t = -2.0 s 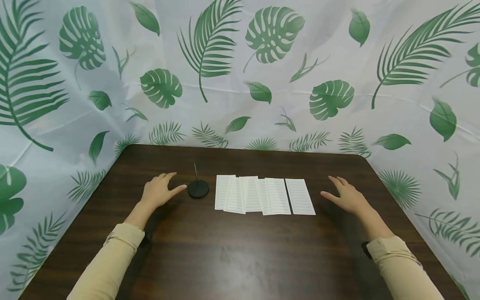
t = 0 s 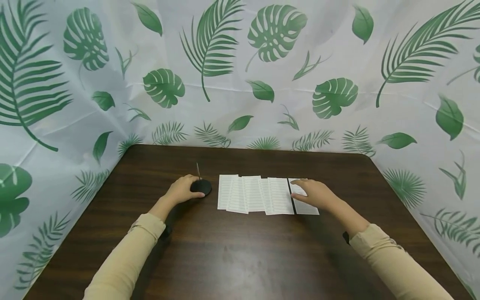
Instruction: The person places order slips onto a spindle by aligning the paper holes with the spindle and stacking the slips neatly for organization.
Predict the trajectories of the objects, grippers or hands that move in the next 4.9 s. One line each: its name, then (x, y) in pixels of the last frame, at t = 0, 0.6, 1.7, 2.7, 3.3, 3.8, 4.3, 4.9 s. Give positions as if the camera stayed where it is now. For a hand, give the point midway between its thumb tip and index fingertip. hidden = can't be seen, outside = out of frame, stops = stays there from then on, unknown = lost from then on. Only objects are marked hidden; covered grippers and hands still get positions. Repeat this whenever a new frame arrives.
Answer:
white lined order slip: (226, 192) (226, 192) (226, 192) (226, 192) (224, 191) (222, 191) (223, 188) (219, 183)
white lined order slip: (238, 195) (238, 195) (238, 195) (238, 195) (236, 201) (233, 200) (233, 200) (251, 209)
right hand: (299, 189) (275, 187) (238, 180) (231, 185) (232, 189) (229, 187) (227, 185) (223, 177)

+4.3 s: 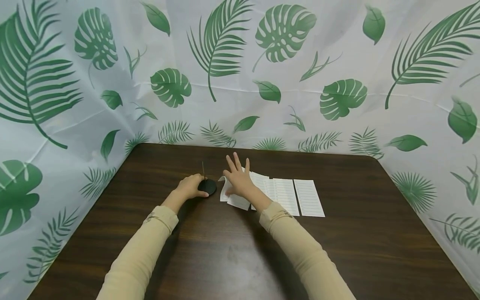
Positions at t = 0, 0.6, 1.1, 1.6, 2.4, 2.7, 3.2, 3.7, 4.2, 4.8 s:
white lined order slip: (228, 188) (225, 183) (227, 176) (227, 176) (229, 170) (228, 175) (234, 174) (235, 176) (232, 178) (228, 182)
white lined order slip: (239, 200) (258, 213) stops
right hand: (232, 185) (229, 177) (235, 176) (236, 169) (243, 165) (242, 170) (246, 174) (246, 175) (243, 176) (239, 181)

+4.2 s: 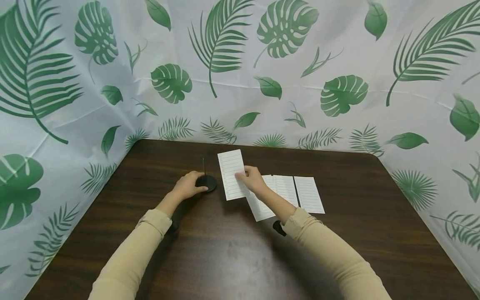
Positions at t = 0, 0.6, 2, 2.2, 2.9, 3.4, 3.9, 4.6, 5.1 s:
white lined order slip: (233, 174) (229, 178) (219, 176) (218, 172) (216, 165) (215, 167) (216, 170) stops
left hand: (215, 180) (219, 178) (216, 164) (214, 160) (213, 152) (212, 154) stops
right hand: (244, 173) (240, 177) (233, 182) (232, 179) (229, 173) (228, 174) (229, 176) stops

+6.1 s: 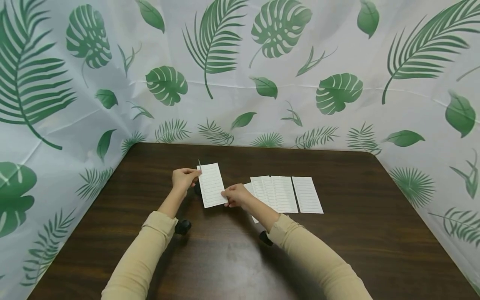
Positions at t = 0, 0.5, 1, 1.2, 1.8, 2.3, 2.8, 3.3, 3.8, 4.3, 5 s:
white lined order slip: (212, 184) (213, 193) stops
white lined order slip: (253, 196) (253, 196) (253, 196) (253, 196) (253, 196) (253, 196) (253, 196) (255, 208) (259, 203) (249, 202) (248, 205)
left hand: (208, 171) (210, 178) stops
right hand: (228, 193) (232, 204) (233, 209) (233, 209) (233, 207) (237, 205) (246, 201) (253, 200) (250, 199) (245, 198) (238, 194)

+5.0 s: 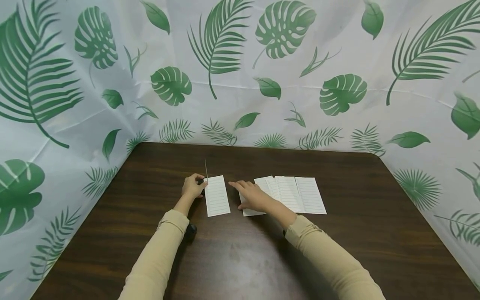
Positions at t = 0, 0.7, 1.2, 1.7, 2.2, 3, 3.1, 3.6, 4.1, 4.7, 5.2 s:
white lined order slip: (253, 203) (250, 206) (252, 204) (249, 201) (247, 200) (246, 194) (246, 192) (244, 192) (245, 193) (239, 192) (229, 182)
left hand: (214, 180) (214, 180) (214, 179) (214, 179) (214, 180) (212, 179) (210, 178) (211, 179) (231, 177) (237, 179) (228, 169)
right hand: (241, 194) (256, 193) (262, 200) (258, 197) (259, 191) (261, 190) (260, 187) (255, 183) (254, 184) (251, 185) (244, 182)

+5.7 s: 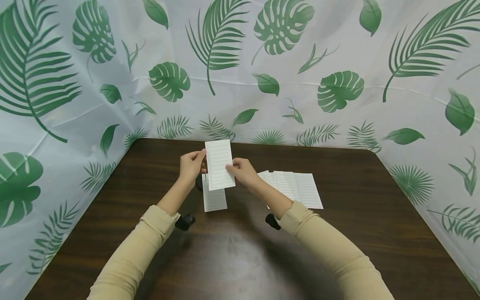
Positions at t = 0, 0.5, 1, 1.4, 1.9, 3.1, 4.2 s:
white lined order slip: (220, 165) (214, 164) (213, 167) (213, 166) (212, 167) (212, 180) (213, 189)
left hand: (216, 153) (213, 152) (212, 154) (211, 154) (210, 154) (210, 167) (212, 179)
right hand: (235, 168) (229, 168) (229, 170) (229, 169) (227, 169) (229, 183) (231, 194)

